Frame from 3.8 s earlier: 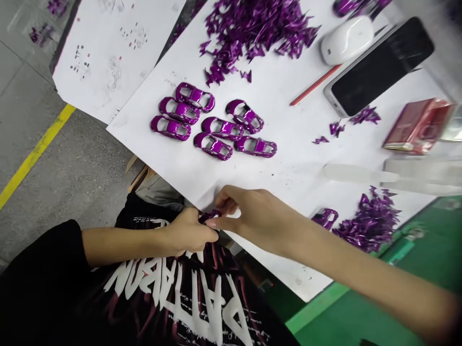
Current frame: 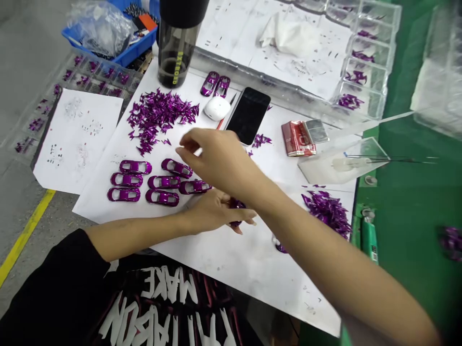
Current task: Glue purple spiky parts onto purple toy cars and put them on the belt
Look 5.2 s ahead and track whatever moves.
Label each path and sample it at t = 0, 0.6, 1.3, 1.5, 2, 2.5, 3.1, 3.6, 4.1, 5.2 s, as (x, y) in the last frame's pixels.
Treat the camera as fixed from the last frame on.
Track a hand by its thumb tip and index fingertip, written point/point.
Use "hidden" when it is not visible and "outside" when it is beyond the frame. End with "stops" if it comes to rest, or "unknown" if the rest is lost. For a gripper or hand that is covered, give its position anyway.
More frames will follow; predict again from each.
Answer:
purple toy car body: (236, 211) (239, 213) (248, 219) (249, 219) (250, 219) (246, 216) (249, 227) (240, 216) stops
thin metal needle: hidden hidden hidden hidden hidden hidden hidden (411, 162) hidden (280, 213)
small purple spiky part: hidden hidden (266, 219) (287, 225) (261, 220) (257, 216) hidden hidden hidden hidden
left hand: (267, 221)/(254, 212) (260, 220)/(258, 207) (270, 233)/(268, 209) (274, 237)/(266, 207) (267, 233)/(267, 208) (258, 227)/(263, 206) (256, 240)/(270, 202) (246, 221)/(256, 209) (231, 218)/(241, 217) (250, 223)/(242, 215)
right hand: (179, 152)/(182, 152) (215, 165)/(215, 159) (263, 225)/(262, 216) (275, 227)/(276, 215) (257, 226)/(253, 211) (252, 225)/(248, 210) (256, 235)/(256, 213) (426, 169)/(448, 155) (357, 196)/(352, 183) (293, 216)/(330, 209)

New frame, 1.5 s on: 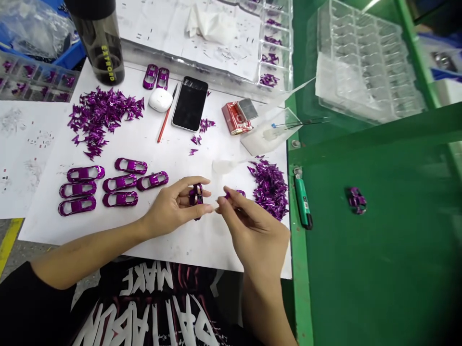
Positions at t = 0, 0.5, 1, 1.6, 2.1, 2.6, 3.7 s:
thin metal needle: hidden hidden hidden hidden (302, 124) hidden (213, 187)
small purple spiky part: (227, 196) (204, 198) (201, 195) hidden hidden hidden hidden
left hand: (214, 210)/(209, 185) (211, 208)/(210, 185) (205, 205)/(207, 185) (205, 217)/(211, 179) (196, 201)/(200, 189) (186, 202)/(194, 199) (201, 202)/(193, 197)
right hand: (218, 201)/(219, 189) (201, 203)/(198, 191) (198, 204)/(194, 191) (204, 212)/(197, 192) (310, 127)/(321, 114) (270, 159)/(268, 149) (226, 187)/(241, 174)

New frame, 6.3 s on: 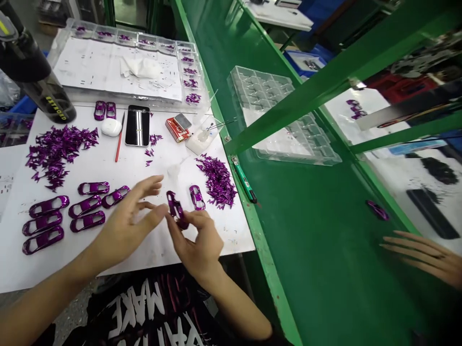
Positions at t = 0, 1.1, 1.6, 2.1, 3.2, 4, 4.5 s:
purple toy car body: (177, 209) (146, 196) (146, 196) (146, 197) (149, 203) (144, 200) (130, 210)
white glue bottle: (175, 171) hidden hidden (196, 171) (174, 171) stops
small purple spiky part: hidden hidden hidden hidden (174, 197) (148, 196) hidden
left hand: (159, 203)/(155, 181) (160, 200)/(153, 183) (160, 199)/(153, 183) (158, 197)/(153, 184) (150, 193)/(153, 189) (144, 188)/(149, 190) (136, 208)/(138, 195)

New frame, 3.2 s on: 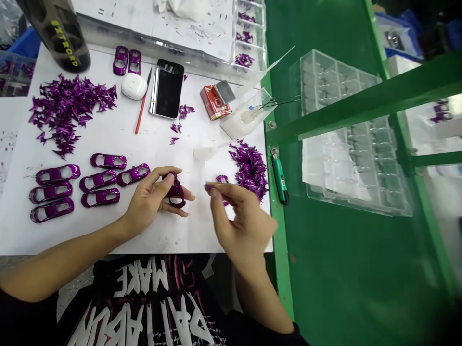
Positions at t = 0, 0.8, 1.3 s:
purple toy car body: (175, 190) (170, 186) (156, 199)
small purple spiky part: (208, 188) (175, 182) hidden
left hand: (181, 179)/(181, 173) (174, 172)/(176, 174) (166, 198)/(172, 182)
right hand: (217, 195)/(218, 188) (176, 192)/(172, 180) (166, 196)/(159, 190)

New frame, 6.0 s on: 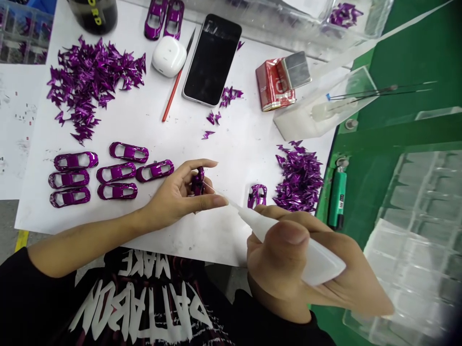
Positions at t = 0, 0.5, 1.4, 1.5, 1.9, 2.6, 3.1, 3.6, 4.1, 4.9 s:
purple toy car body: (198, 183) (197, 180) (200, 194) (200, 194) (193, 194) (201, 200) (202, 210) (200, 205) (201, 203) (199, 200)
white glue bottle: (297, 248) hidden hidden hidden (247, 147) stops
small purple spiky part: hidden hidden (123, 89) (118, 92) (218, 174) (210, 199) hidden hidden hidden hidden
left hand: (230, 200)/(217, 165) (215, 192)/(215, 164) (220, 205)/(210, 182) (217, 205)/(210, 184) (210, 205)/(206, 178) (220, 213)/(209, 178) (209, 220)/(219, 176) (217, 219)/(213, 186) (194, 203)/(205, 198) (214, 207)/(205, 193)

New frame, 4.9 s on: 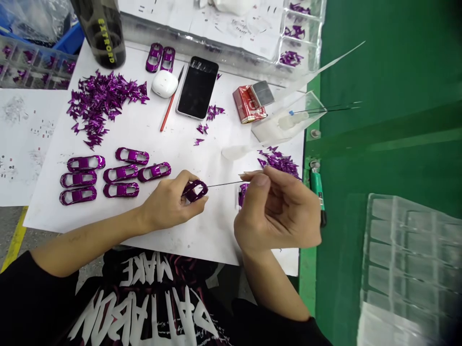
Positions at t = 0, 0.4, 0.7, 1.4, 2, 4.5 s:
purple toy car body: (194, 192) (195, 191) (198, 195) (233, 216) outside outside
purple toy car body: (243, 195) (243, 195) (243, 195) (243, 195) (243, 195) (191, 189)
left hand: (207, 198)/(199, 188) (209, 198)/(202, 186) (205, 201)/(211, 187) (221, 219)/(227, 193) (223, 199)/(226, 193) (210, 191)/(199, 171)
right hand: (252, 179)/(270, 166) (270, 177)/(300, 164) outside (223, 229)/(233, 212) (299, 210)/(292, 209) unknown

